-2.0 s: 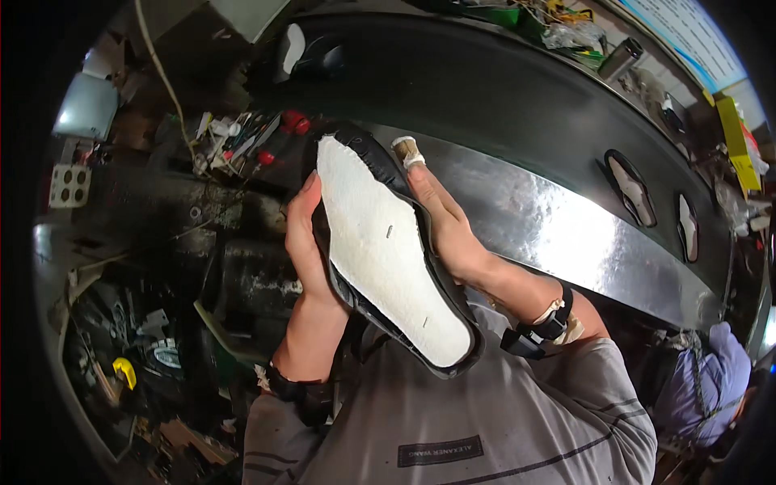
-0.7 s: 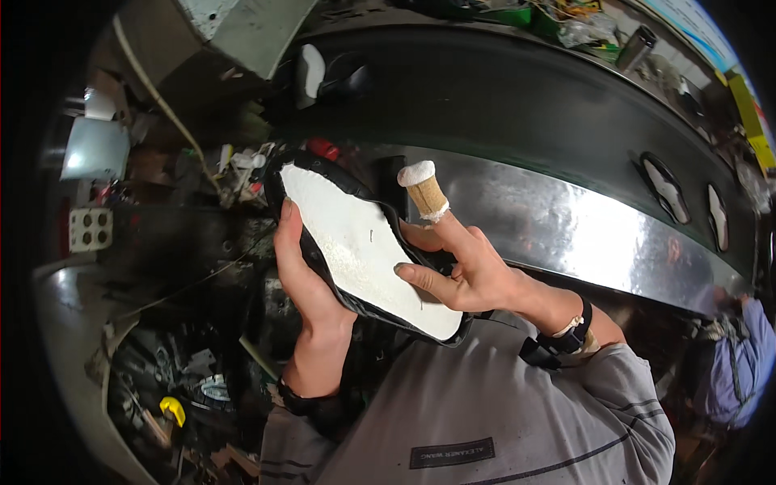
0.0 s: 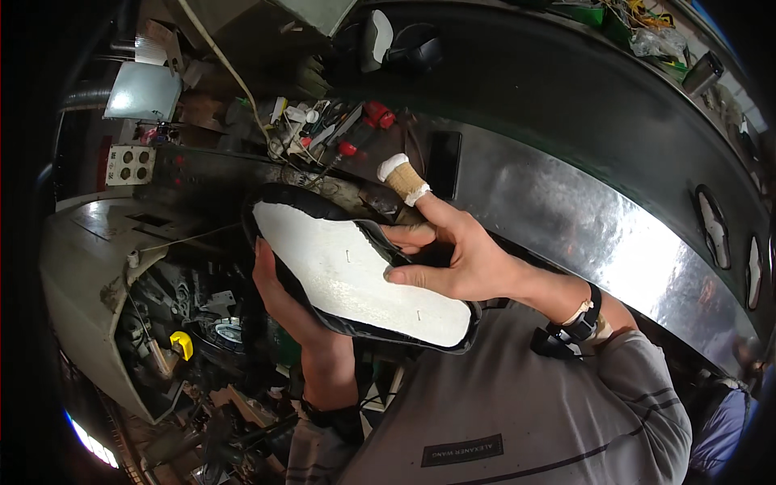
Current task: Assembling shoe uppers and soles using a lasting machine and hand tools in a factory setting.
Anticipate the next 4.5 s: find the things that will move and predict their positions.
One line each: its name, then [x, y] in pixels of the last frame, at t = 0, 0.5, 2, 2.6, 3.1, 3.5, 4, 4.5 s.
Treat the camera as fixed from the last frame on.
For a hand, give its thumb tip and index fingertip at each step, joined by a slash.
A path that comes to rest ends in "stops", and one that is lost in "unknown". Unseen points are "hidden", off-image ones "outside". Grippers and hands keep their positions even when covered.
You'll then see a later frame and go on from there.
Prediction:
black lasted shoe with white insole: [358, 269] [347, 283] [685, 167] stops
black leather shoe upper: [415, 48] [415, 48] [415, 48] [485, 68] [564, 87] [600, 114] [543, 140] [320, 251]
green shoe last with white insole: [377, 40] [377, 40] [377, 40] [377, 40] [411, 38] [520, 126] [560, 206] hidden
left hand: [335, 268]/[267, 242] [252, 245]/[286, 214] [582, 175]/[584, 128] [477, 61]/[473, 55] [408, 78]/[390, 56] [516, 190]/[533, 178] [549, 224]/[549, 196] [348, 246]/[364, 237]
right hand: [395, 280]/[390, 192] [399, 247]/[388, 194] [591, 131]/[568, 123] [528, 117]/[535, 119] [608, 188]/[593, 176] [635, 209]/[612, 194] [607, 228]/[591, 223] [371, 131]/[364, 119]

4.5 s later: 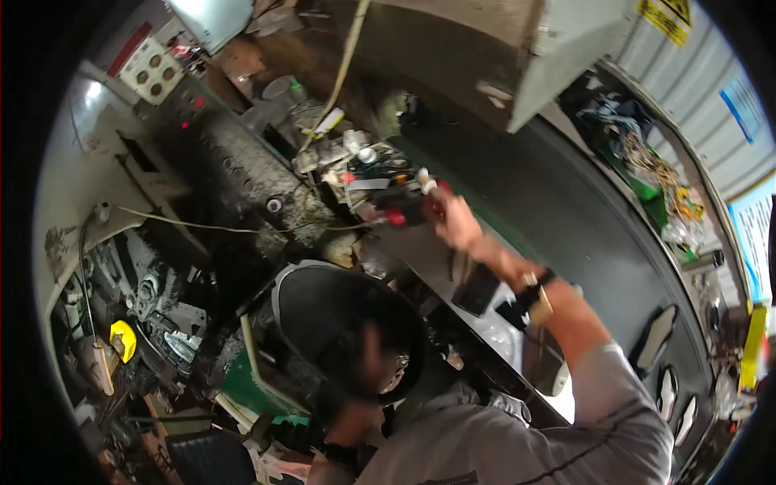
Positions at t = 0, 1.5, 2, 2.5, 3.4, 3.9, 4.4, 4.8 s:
black leather shoe upper: [346, 327] [391, 346] [395, 366] [391, 362] [334, 363] [352, 362] [373, 343] [402, 342]
black-handled scissors: hidden [484, 348] [472, 356] [457, 355] [440, 276] [426, 320] [467, 294] [447, 312]
left hand: [367, 326]/[383, 320] [416, 359]/[404, 346] [415, 381]/[399, 364] [409, 375]/[394, 356] [347, 374]/[336, 366] [366, 375]/[354, 363] [321, 394]/[322, 355] [340, 365]/[354, 353]
right hand: [430, 215]/[430, 199] [499, 380]/[490, 299] [483, 388]/[474, 311] [464, 380]/[449, 313] [408, 304]/[413, 280] [391, 371]/[387, 310] [428, 347]/[433, 278] [444, 357]/[447, 283]

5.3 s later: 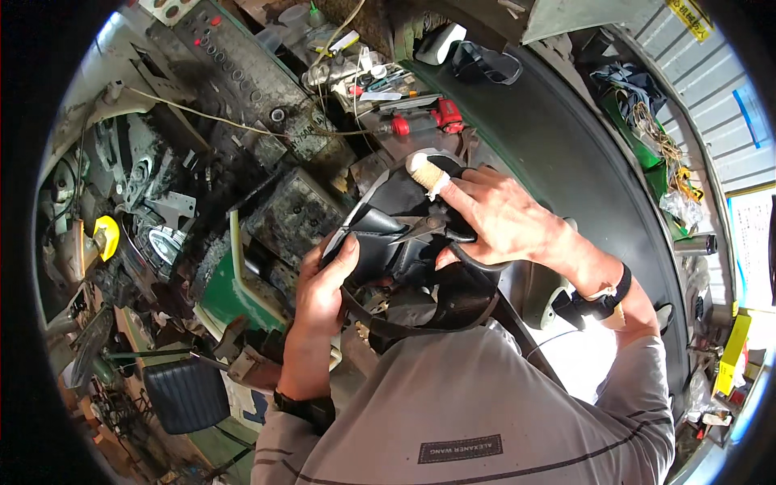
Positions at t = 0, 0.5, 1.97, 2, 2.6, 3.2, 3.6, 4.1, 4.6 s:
black leather shoe upper: [412, 249] [406, 261] [320, 206] [315, 203] [487, 168] [591, 281] [545, 263] [527, 283] [523, 291]
green shoe last with white insole: [543, 295] [543, 295] [543, 295] [543, 295] [543, 295] [543, 295] [536, 297] [520, 317] [515, 327]
black-handled scissors: [439, 228] [441, 228] [401, 92] [392, 94] stops
left hand: [345, 238]/[363, 227] [346, 238]/[364, 229] [306, 259]/[300, 242] [305, 257]/[296, 239] [458, 192]/[456, 190] [553, 207]/[565, 241] [562, 222]/[555, 225] [540, 232]/[531, 230] [541, 247]/[529, 240]
right hand: [445, 263]/[426, 163] [455, 263]/[421, 178] [411, 116]/[410, 104] [401, 124]/[404, 116] [569, 242]/[554, 199] [614, 334]/[628, 317] [516, 322]/[547, 316] [504, 336]/[546, 325] [499, 350]/[538, 330]

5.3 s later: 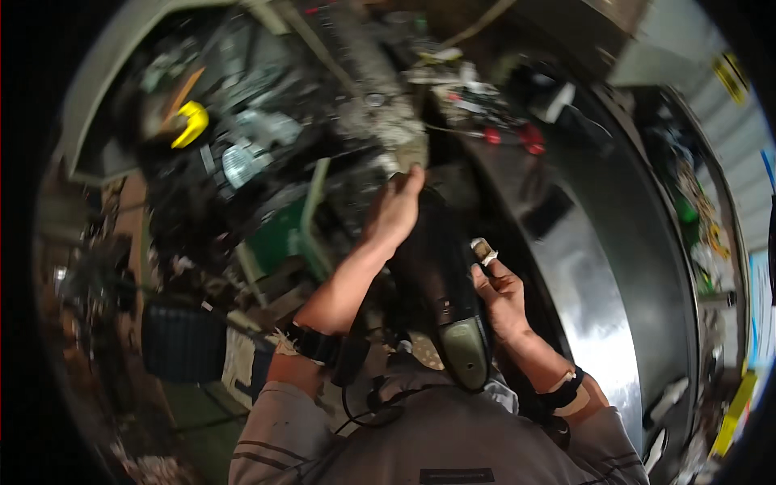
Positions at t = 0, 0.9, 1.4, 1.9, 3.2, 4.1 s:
black leather shoe upper: [439, 273] [245, 190] [246, 183] [258, 186] stops
green shoe last with white insole: [458, 333] [281, 236] [279, 224] [292, 235] stops
left hand: [412, 166]/[404, 182] [222, 216]/[234, 215] [226, 207]/[234, 206] [241, 213]/[250, 211] [238, 211]/[250, 207] [238, 208]/[250, 201]
right hand: [473, 266]/[466, 253] [268, 184]/[271, 179] [270, 174]/[270, 175] [279, 178]/[290, 171] [277, 180]/[276, 172] [278, 178]/[285, 172]

